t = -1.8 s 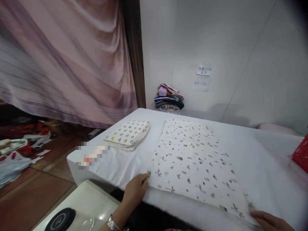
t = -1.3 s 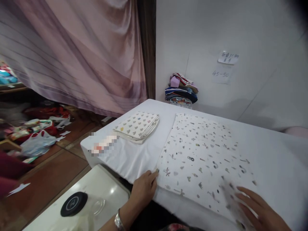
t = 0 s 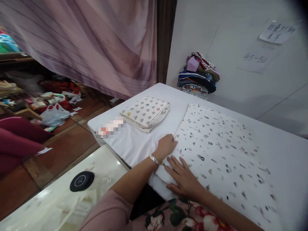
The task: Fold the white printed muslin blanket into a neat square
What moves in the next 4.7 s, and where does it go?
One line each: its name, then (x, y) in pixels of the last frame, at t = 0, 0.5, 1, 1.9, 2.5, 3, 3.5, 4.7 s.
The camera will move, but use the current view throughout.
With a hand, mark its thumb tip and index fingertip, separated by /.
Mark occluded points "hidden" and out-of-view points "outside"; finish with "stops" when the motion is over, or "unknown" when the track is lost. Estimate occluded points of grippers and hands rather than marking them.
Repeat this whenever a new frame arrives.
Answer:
right hand: (168, 187)/(165, 168) (169, 187)/(165, 169) (169, 187)/(165, 169) (169, 186)/(165, 169) (188, 134)/(183, 133) (183, 125)/(181, 127) (183, 124)/(182, 126) (184, 127)/(184, 128)

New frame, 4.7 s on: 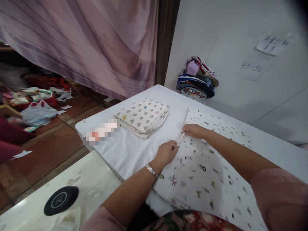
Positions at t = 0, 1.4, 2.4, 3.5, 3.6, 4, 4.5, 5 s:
white muslin blanket with small mixed prints: (215, 165) (214, 164) (215, 164) (215, 164) (215, 165) (213, 163) (212, 159) (211, 155)

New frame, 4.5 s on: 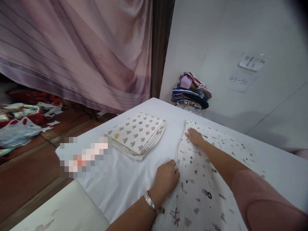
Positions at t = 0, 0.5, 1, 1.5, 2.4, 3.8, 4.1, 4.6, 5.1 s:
white muslin blanket with small mixed prints: (218, 182) (216, 176) (216, 173) (212, 171) (211, 170) (209, 168) (210, 169) (210, 169) (212, 170)
right hand: (186, 134)/(186, 130) (189, 128)/(190, 126) (191, 122)/(192, 124) (189, 121)/(188, 120) (189, 121)/(188, 122) (188, 121)/(186, 120) (189, 121)/(187, 120) (187, 120)/(188, 120) (187, 121)/(185, 119)

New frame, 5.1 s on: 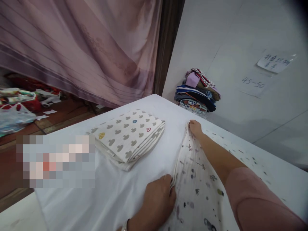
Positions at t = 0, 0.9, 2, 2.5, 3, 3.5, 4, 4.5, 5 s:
white muslin blanket with small mixed prints: (218, 191) (224, 215) (229, 216) (209, 196) (216, 198) (227, 215) (241, 230) outside outside
right hand: (190, 123)/(187, 121) (183, 135)/(184, 130) (246, 179)/(249, 171) (237, 151)/(241, 149) (242, 151)/(243, 151) outside unknown

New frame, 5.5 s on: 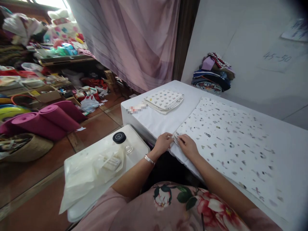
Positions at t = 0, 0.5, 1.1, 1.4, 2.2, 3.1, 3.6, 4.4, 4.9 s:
right hand: (178, 139)/(176, 140) (180, 139)/(177, 138) (180, 139)/(178, 140) (180, 140)/(178, 141) (178, 141)/(177, 139) (181, 138)/(179, 136) (178, 140)/(176, 138) (182, 137)/(181, 135) (179, 138)/(177, 135)

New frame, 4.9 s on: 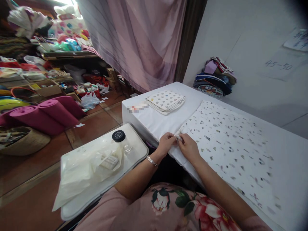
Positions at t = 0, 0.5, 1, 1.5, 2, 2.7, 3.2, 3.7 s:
white muslin blanket with small mixed prints: (224, 141) (224, 142) (224, 140) (218, 137) (222, 137) stops
left hand: (176, 138)/(175, 138) (177, 134)/(173, 136) (173, 135)/(171, 132) stops
right hand: (179, 139)/(177, 137) (177, 142)/(174, 138) (212, 169)/(207, 163) outside (284, 225)/(279, 216) (278, 214)/(290, 230) (277, 214)/(289, 229) (273, 213)/(284, 228)

